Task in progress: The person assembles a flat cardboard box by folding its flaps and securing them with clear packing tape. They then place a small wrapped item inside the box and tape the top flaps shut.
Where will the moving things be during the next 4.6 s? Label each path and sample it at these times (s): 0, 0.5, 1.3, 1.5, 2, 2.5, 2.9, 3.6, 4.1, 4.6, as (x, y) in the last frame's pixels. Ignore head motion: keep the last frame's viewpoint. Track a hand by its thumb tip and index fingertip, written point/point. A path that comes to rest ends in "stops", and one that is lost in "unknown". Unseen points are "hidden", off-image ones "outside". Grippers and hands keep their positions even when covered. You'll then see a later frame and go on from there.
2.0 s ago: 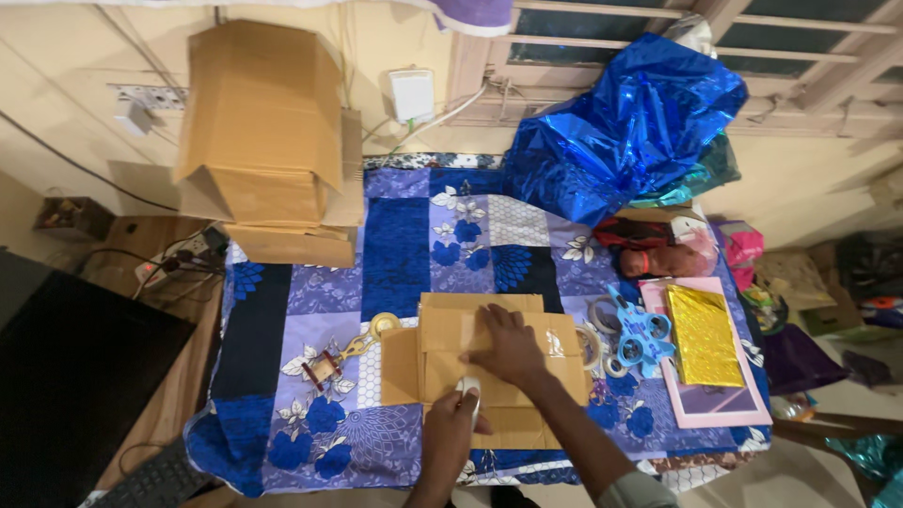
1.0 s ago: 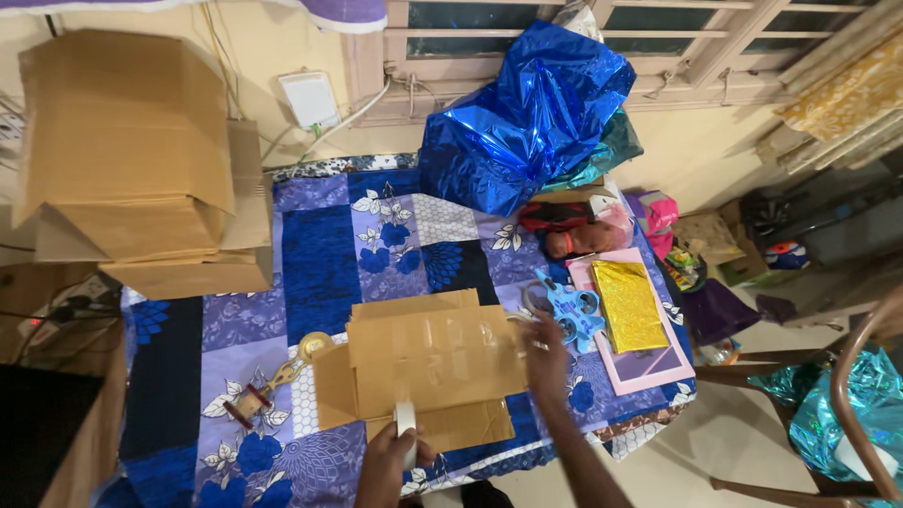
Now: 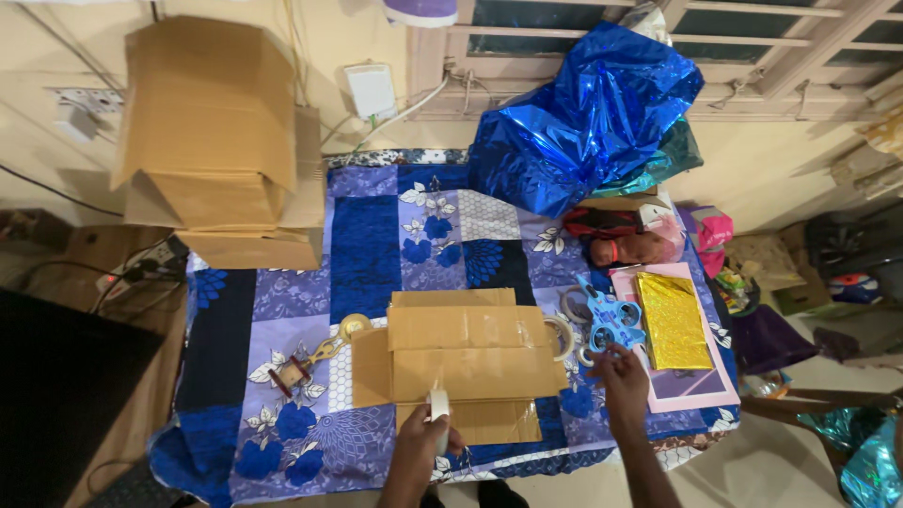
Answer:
small scissors: (598, 360) (492, 392) (466, 389) (463, 389) (462, 388) (546, 341) (587, 380) (578, 380) stops
left hand: (445, 411)/(453, 409) (440, 401)/(451, 405) (443, 405)/(453, 410) (440, 409)/(452, 417) (439, 409)/(450, 419) (432, 421)/(444, 428) (426, 428)/(437, 431) (421, 419)/(433, 418) (441, 434)/(453, 424) (449, 449)/(451, 438)
right hand: (602, 349)/(603, 338) (493, 395)/(497, 405) (486, 394)/(471, 394) (485, 401)/(478, 402) (472, 396)/(475, 402) (542, 351)/(534, 330) (575, 373)/(585, 367) (447, 402)/(441, 385) (446, 385)/(442, 393) (447, 390)/(447, 394)

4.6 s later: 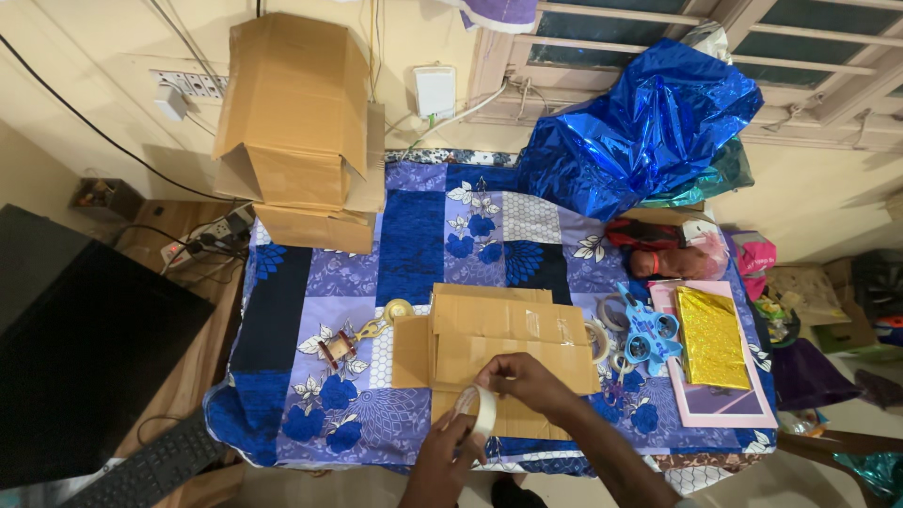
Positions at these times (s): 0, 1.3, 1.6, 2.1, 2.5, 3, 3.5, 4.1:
roll of clear packing tape: (478, 413) (456, 412) (458, 416) (453, 418) (452, 418) (451, 417) (447, 415) (431, 422)
left hand: (483, 436)/(484, 427) (465, 402)/(464, 402) (466, 403)/(467, 403) (461, 409)/(462, 409) (459, 413)/(457, 409) (459, 408)/(461, 406) (458, 399)/(459, 401) (444, 415)/(445, 408)
right hand: (483, 382)/(481, 386) (447, 315)/(453, 294) (452, 323)/(458, 298) (446, 318)/(471, 277) (444, 337)/(460, 291) (443, 340)/(461, 295) (467, 307)/(475, 275) (619, 374)/(629, 367)

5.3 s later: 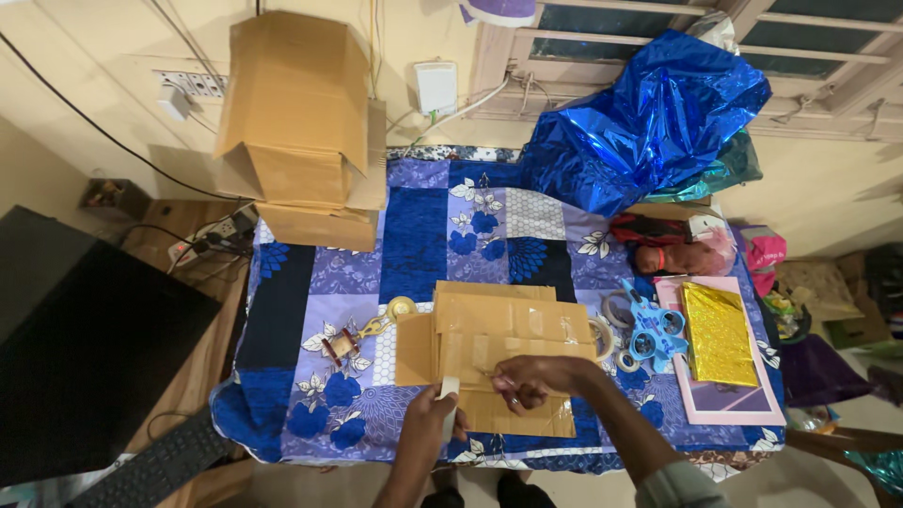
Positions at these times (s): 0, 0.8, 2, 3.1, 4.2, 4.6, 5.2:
roll of clear packing tape: (449, 404) (451, 418) (431, 398) (496, 395) (666, 411) (667, 418) (666, 419)
small scissors: (497, 377) (494, 380) (619, 384) stops
left hand: (453, 393)/(461, 393) (456, 410)/(465, 415) (434, 400)/(441, 391) (496, 404)/(499, 391) (516, 443)/(516, 428) (472, 435)/(475, 420) (431, 392)/(431, 383)
right hand: (495, 381)/(503, 393) (503, 399)/(493, 392) (442, 423)/(442, 382) (504, 371)/(500, 364) (650, 413)/(662, 387) (641, 416)/(631, 377) (650, 421)/(695, 398)

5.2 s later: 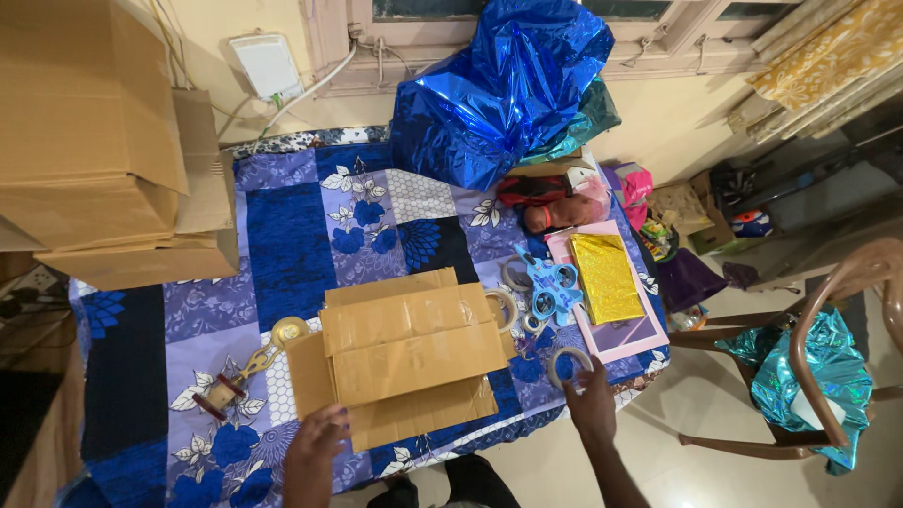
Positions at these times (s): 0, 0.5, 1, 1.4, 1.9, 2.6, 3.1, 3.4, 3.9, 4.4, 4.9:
small brown cardboard box: (413, 351) (414, 353) (381, 364) (364, 360) (384, 322) (382, 341) (383, 363) (392, 367) stops
left hand: (338, 410)/(340, 397) (352, 380)/(317, 363) (324, 380)/(302, 367) (290, 363)/(274, 359) (282, 378)/(296, 360) (308, 392)/(298, 368) (304, 375)/(257, 354) (321, 380)/(300, 356) (317, 376)/(293, 352) (298, 386)/(295, 386) (396, 431)/(393, 390)
right hand: (559, 372)/(592, 341) (495, 379)/(503, 340) (480, 369)/(463, 335) (461, 302)/(429, 330) (495, 299)/(471, 297) (514, 318)/(485, 302) (479, 320)/(498, 293) (462, 350)/(470, 311) (470, 347)/(476, 315) (464, 329)/(483, 283) (439, 312)/(424, 274)

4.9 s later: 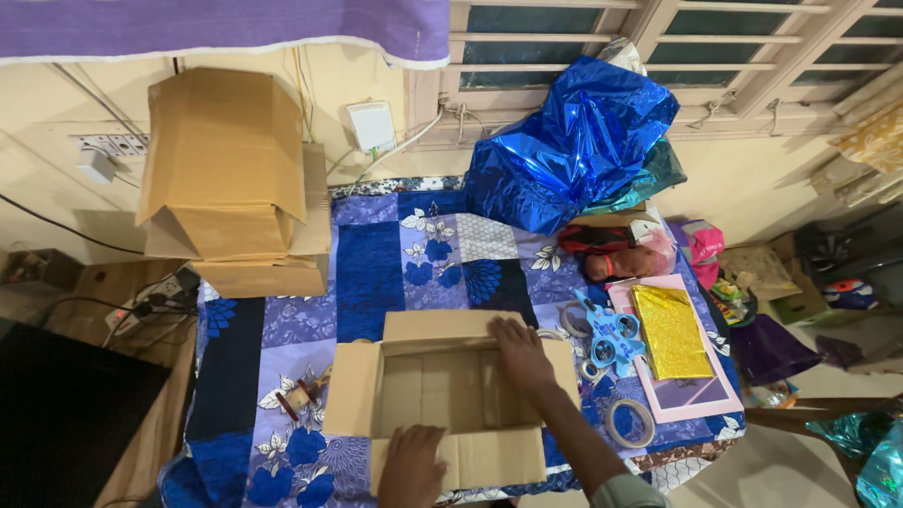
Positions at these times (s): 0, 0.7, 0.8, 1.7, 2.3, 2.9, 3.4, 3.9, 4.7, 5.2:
small brown cardboard box: (454, 395) (453, 375) (452, 373) (461, 372) (467, 371) (462, 364) (458, 363) (453, 361) (439, 363) (430, 376)
brown toy dog with red collar: (624, 264) (624, 264) (624, 264) (624, 264) (624, 264) (624, 264) (624, 264) (624, 264) (624, 264) (604, 274)
left hand: (448, 464)/(448, 422) (397, 393)/(409, 377) (392, 387)/(405, 362) (433, 407)/(413, 365) (430, 398)/(422, 343) (432, 390)/(419, 353) (427, 383)/(400, 353) (498, 396)/(489, 369) (513, 407)/(483, 366) (508, 411)/(480, 367)
right hand: (498, 350)/(486, 312) (524, 362)/(514, 343) (525, 364)/(517, 344) (514, 391)/(520, 377) (512, 397)/(513, 381) (507, 384)/(513, 366) (528, 384)/(530, 369) (524, 375)/(524, 371) (588, 286)/(587, 274) (611, 285)/(605, 243)

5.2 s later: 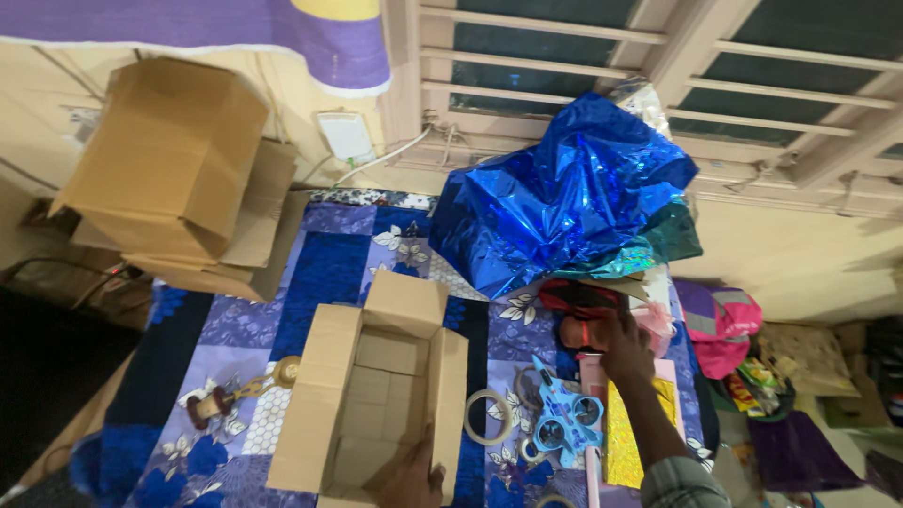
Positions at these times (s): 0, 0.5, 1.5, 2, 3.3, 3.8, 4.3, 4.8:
small brown cardboard box: (378, 402) (380, 406) (406, 401) (415, 405) (416, 410) stops
brown toy dog with red collar: (595, 334) (593, 338) (464, 369) (419, 385) (427, 385) (414, 378) (407, 389) (414, 393)
left hand: (451, 461)/(434, 405) (451, 463)/(432, 407) (384, 436)/(383, 405) (377, 411)/(369, 379) (364, 407)/(355, 380) (357, 403)/(350, 377) (358, 403)/(354, 382) (352, 403)/(346, 388)
right hand: (603, 347)/(606, 298) (602, 346)/(611, 317) (484, 386)/(474, 390) (446, 398)/(434, 399) (420, 385)/(433, 374) (407, 382)/(432, 350) (402, 392)/(426, 360) (404, 397)/(438, 370)

